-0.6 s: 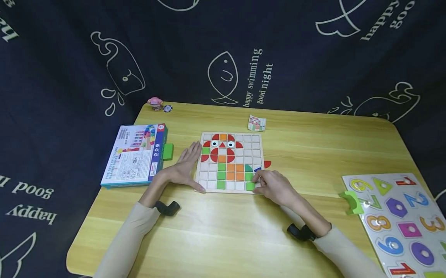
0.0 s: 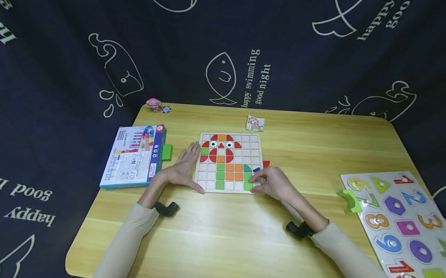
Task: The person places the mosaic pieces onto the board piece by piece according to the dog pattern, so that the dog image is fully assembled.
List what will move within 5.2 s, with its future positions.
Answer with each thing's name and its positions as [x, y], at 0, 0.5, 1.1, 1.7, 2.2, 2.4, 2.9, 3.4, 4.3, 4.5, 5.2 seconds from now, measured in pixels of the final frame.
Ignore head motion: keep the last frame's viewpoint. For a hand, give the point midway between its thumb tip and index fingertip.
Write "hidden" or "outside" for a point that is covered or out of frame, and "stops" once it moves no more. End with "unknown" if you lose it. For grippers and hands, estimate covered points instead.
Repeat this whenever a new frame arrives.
right hand: [254, 188] [255, 183] [270, 166] [271, 168] [271, 167] [271, 167] [271, 167] [271, 165] stops

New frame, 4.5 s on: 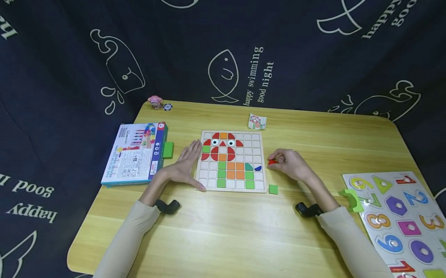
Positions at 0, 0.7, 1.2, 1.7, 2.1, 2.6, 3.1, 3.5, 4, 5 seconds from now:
green square tile: [273, 189] [273, 189] [273, 189] [273, 189] [273, 189] [272, 190] [273, 187] [274, 181] [272, 171] [239, 150]
right hand: [273, 164] [275, 162] [275, 162] [278, 163] [278, 178] [279, 192] [280, 189] [281, 184] [277, 172] [244, 150]

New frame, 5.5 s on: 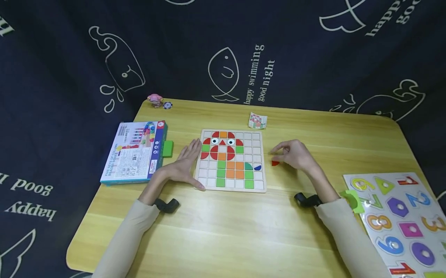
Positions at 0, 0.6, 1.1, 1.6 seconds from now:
right hand: [273, 156] [278, 167] [271, 163] unknown

